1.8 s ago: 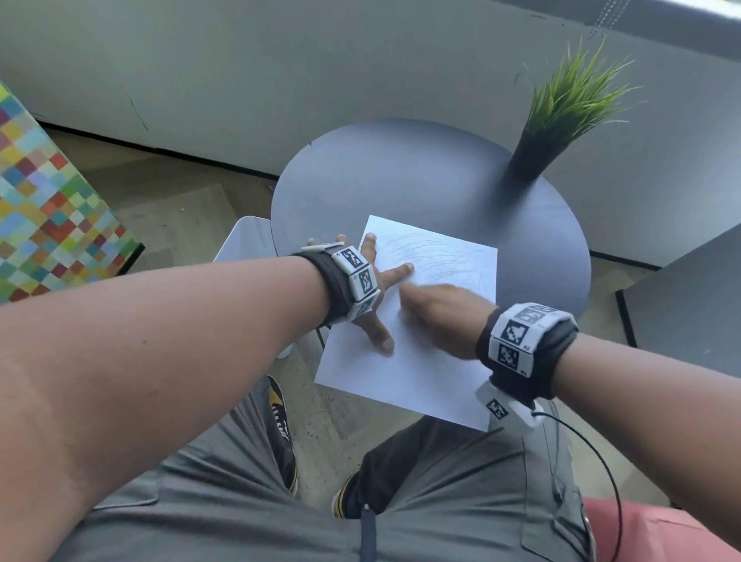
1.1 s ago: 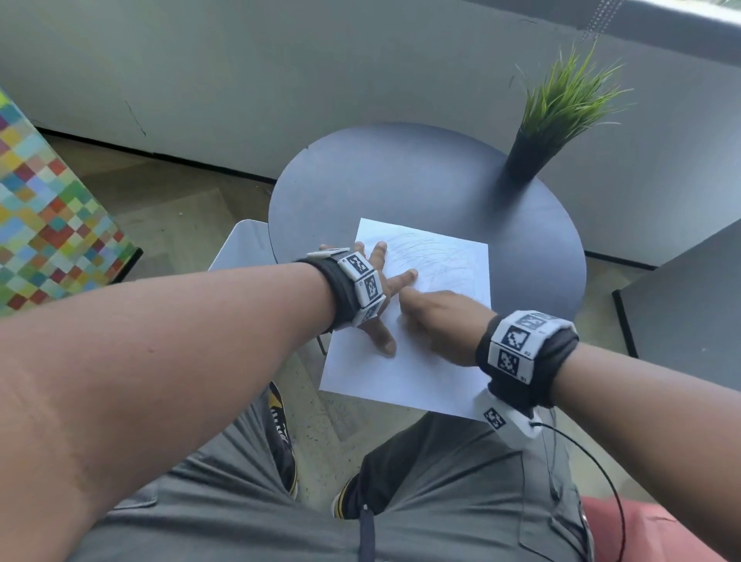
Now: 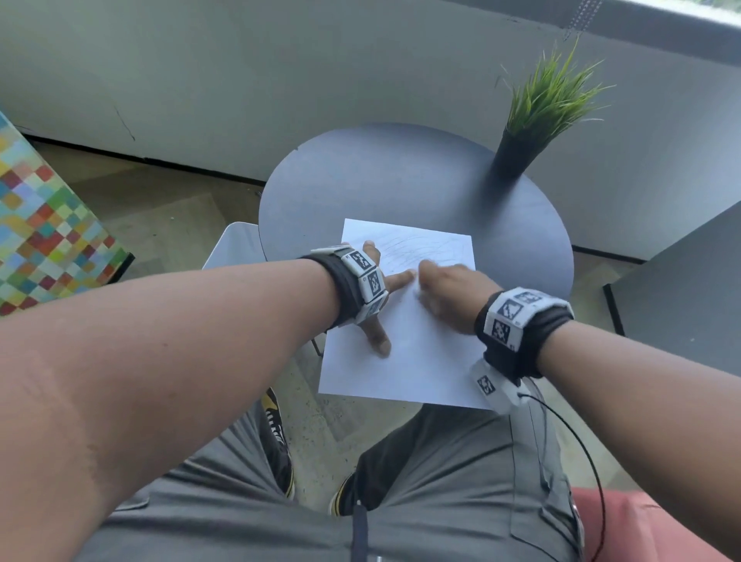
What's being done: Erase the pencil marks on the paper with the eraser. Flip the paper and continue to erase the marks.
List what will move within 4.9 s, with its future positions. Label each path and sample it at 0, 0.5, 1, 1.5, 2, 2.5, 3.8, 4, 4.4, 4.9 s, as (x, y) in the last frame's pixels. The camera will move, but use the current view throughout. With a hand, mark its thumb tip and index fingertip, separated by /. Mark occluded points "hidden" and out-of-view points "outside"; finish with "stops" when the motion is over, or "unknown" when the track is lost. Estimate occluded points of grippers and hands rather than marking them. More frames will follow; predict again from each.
white paper sheet with pencil marks: (408, 313) (406, 313) (407, 313) (389, 309) (365, 300) (390, 202) (377, 278) (378, 285) stops
small white eraser: hidden hidden (438, 297) (462, 291) (486, 285) (486, 285) (484, 281) (458, 274) (402, 259) (405, 264)
left hand: (399, 357)/(421, 267) (397, 361)/(421, 269) (399, 358)/(418, 267) (336, 296)/(319, 263) (299, 250)/(297, 257) (359, 170)/(347, 160) (333, 280)/(319, 249) (320, 268)/(303, 232) (365, 325)/(368, 249) (362, 342)/(368, 252)
right hand: (424, 289)/(429, 284) (409, 297)/(409, 290) (440, 293)/(452, 289) (456, 300)/(465, 291) (415, 317)/(419, 283) (463, 240)/(484, 202) (484, 291)/(468, 278) (492, 281)/(487, 270) (399, 259)/(392, 259) (377, 285)/(377, 281)

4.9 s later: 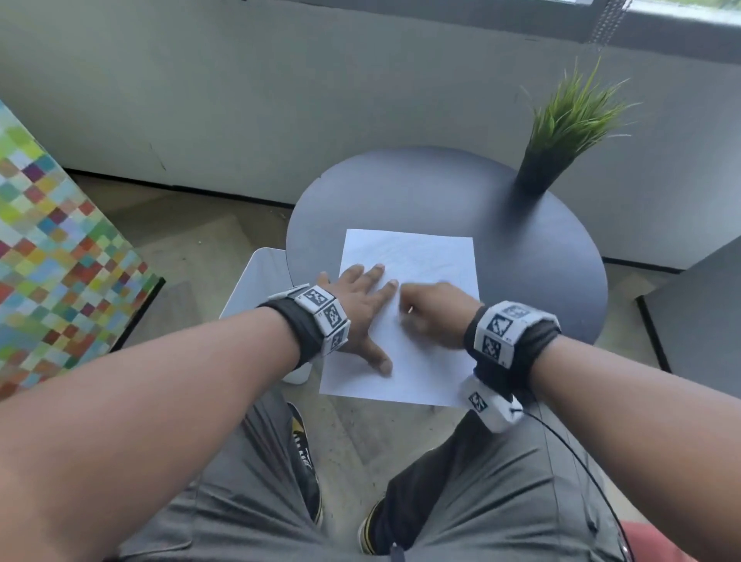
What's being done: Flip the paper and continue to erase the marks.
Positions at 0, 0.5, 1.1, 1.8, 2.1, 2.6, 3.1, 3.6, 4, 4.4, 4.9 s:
white paper sheet with pencil marks: (404, 316) (417, 320) (430, 349) (428, 349) (429, 349) (430, 348) (433, 349) (429, 348) (429, 348) (429, 348) (441, 353)
small white eraser: (433, 292) (435, 295) hidden hidden (399, 310) (400, 308) (396, 304) (392, 305) (389, 305) (386, 305) (407, 342)
left hand: (392, 372)/(394, 279) (404, 374)/(397, 289) (391, 368)/(397, 277) (394, 368)/(404, 280) (395, 368)/(392, 276) (395, 367)/(391, 275) (389, 367)/(381, 275) (388, 370)/(382, 274) (388, 367)/(383, 275) (388, 368)/(382, 274) (383, 340)/(363, 268)
right hand: (404, 313)/(404, 308) (434, 294)/(444, 293) (408, 319)/(413, 318) (409, 324)/(411, 318) (403, 302)/(405, 292) (401, 305)/(409, 303) (399, 298)/(406, 296) (384, 313)/(385, 311) (383, 313)/(381, 312) (391, 300)/(394, 297) (407, 340)/(418, 336)

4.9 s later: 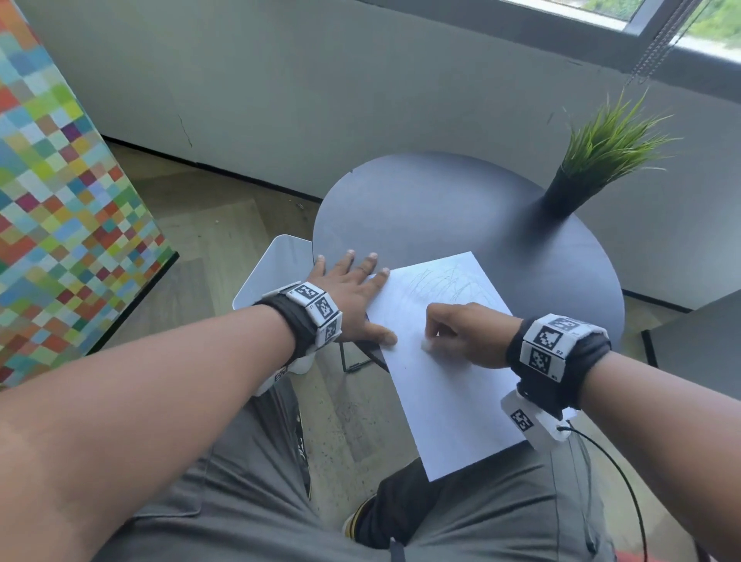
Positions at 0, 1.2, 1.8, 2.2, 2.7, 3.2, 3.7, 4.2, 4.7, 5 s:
white paper sheet with pencil marks: (456, 359) (458, 373) (459, 373) (459, 373) (457, 373) (477, 355) (481, 341) stops
small white eraser: (426, 344) hidden hidden hidden hidden (437, 289) (414, 291) hidden hidden hidden
left hand: (402, 340)/(387, 266) (404, 363)/(399, 274) (407, 364)/(399, 272) (406, 363)/(399, 272) (406, 364)/(398, 271) (410, 343)/(394, 297) (397, 343)/(419, 268) stops
right hand: (426, 342)/(436, 340) (396, 328)/(389, 318) (406, 325)/(401, 317) (410, 330)/(402, 323) (430, 298)/(434, 294) (437, 283)/(440, 284) (413, 288)/(415, 285) (410, 305)/(407, 303) (404, 328)/(401, 324) (405, 330)/(403, 326)

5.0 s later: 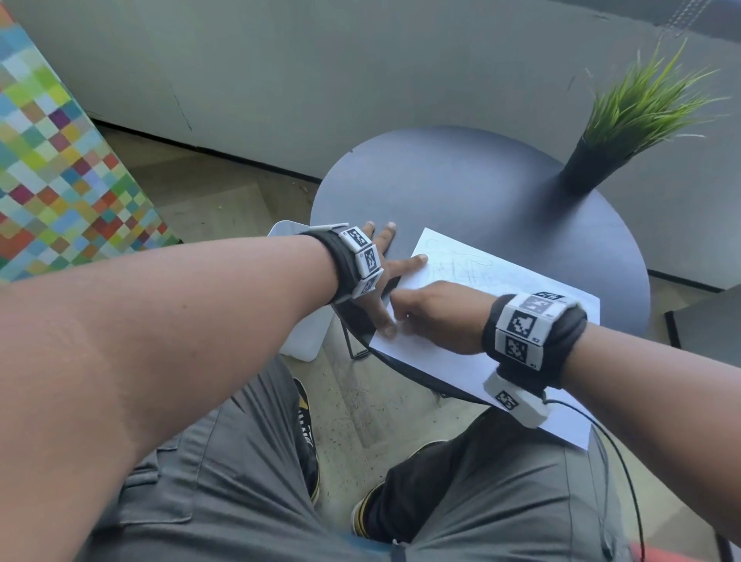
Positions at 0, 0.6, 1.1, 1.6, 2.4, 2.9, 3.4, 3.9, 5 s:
white paper sheet with pencil marks: (489, 334) (476, 365) (477, 384) (468, 398) (467, 400) (461, 394) (465, 386) (458, 393) (456, 367)
small white eraser: hidden (427, 291) hidden hidden hidden (424, 285) (438, 276) hidden (420, 279)
left hand: (400, 339)/(427, 251) (407, 329)/(429, 252) (400, 331)/(440, 255) (395, 338)/(443, 259) (388, 339)/(443, 259) (388, 333)/(440, 267) (391, 318)/(435, 264) (382, 339)/(437, 263) (393, 337)/(425, 257)
right hand: (408, 322)/(406, 318) (428, 285)/(438, 284) (419, 294)/(416, 290) (418, 322)/(414, 317) (429, 293)/(429, 290) (426, 284)/(434, 282) (437, 273)/(448, 273) (420, 316)/(422, 312) (424, 276)/(432, 277)

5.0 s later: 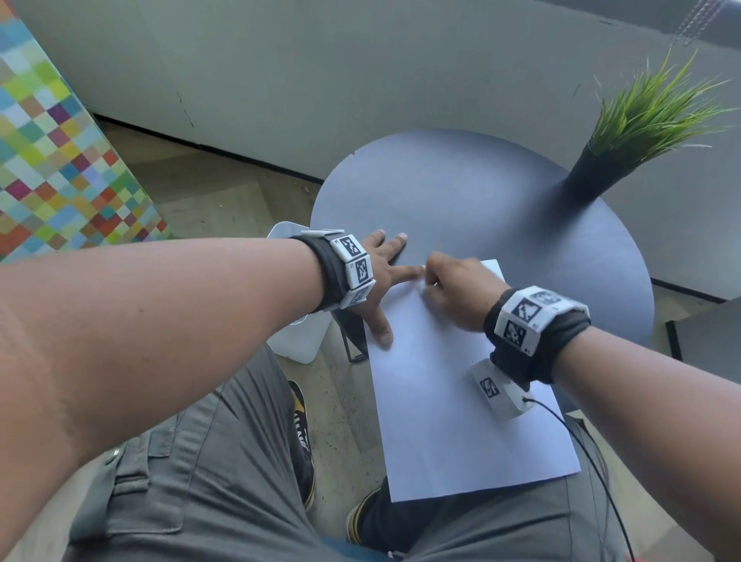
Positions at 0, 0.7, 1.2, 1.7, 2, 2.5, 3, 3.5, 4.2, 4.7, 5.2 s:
small white eraser: (421, 286) (441, 285) (454, 285) (434, 297) hidden hidden hidden hidden (451, 287) (466, 284) (462, 277)
left hand: (392, 345)/(426, 263) (392, 347)/(429, 262) (394, 349)/(436, 264) (400, 353)/(446, 265) (400, 358)/(447, 267) (405, 358)/(447, 267) (406, 359)/(446, 269) (404, 358)/(446, 267) (407, 360)/(448, 266) (396, 352)/(425, 281) (408, 368)/(423, 284)
right hand: (425, 283)/(433, 284) (435, 294)/(437, 293) (454, 278)/(462, 273) (438, 296)/(435, 293) (434, 294)/(433, 288) (442, 314)/(442, 312) (439, 313)/(445, 308) (442, 298)/(448, 293) (455, 283)/(467, 282) (471, 282)/(479, 285) (462, 277)/(470, 274)

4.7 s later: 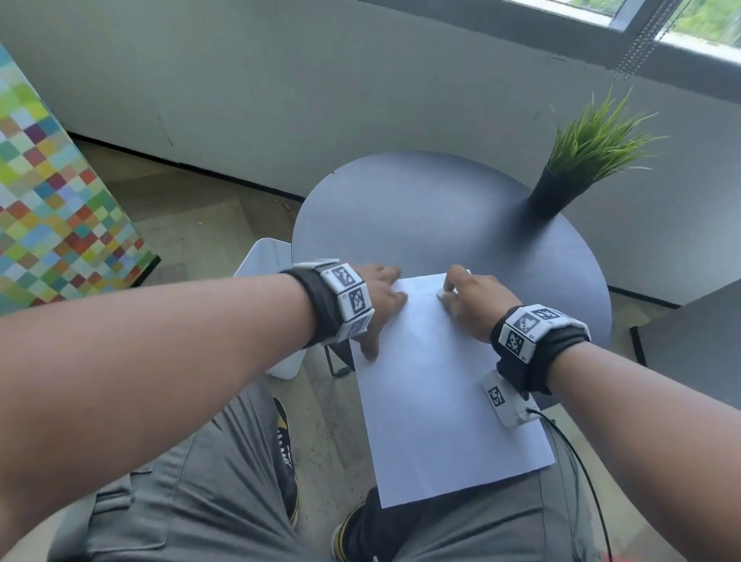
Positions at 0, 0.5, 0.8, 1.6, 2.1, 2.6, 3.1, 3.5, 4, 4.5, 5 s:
left hand: (376, 360)/(402, 292) (388, 376)/(401, 295) (387, 378)/(403, 309) (385, 378)/(391, 322) (384, 377)/(394, 321) (384, 379)/(392, 323) (385, 377)/(391, 321) (386, 377)/(400, 322) (393, 382)/(399, 322) (405, 384)/(397, 323) (398, 388)/(406, 297)
right hand: (445, 293)/(453, 295) (437, 288)/(444, 285) (413, 305)/(424, 303) (432, 282)/(440, 282) (415, 316)/(419, 310) (441, 290)/(448, 288) (434, 321)/(441, 318) (447, 297)/(460, 296) (430, 349)/(432, 346) (422, 356)/(428, 351) (426, 349)/(425, 345)

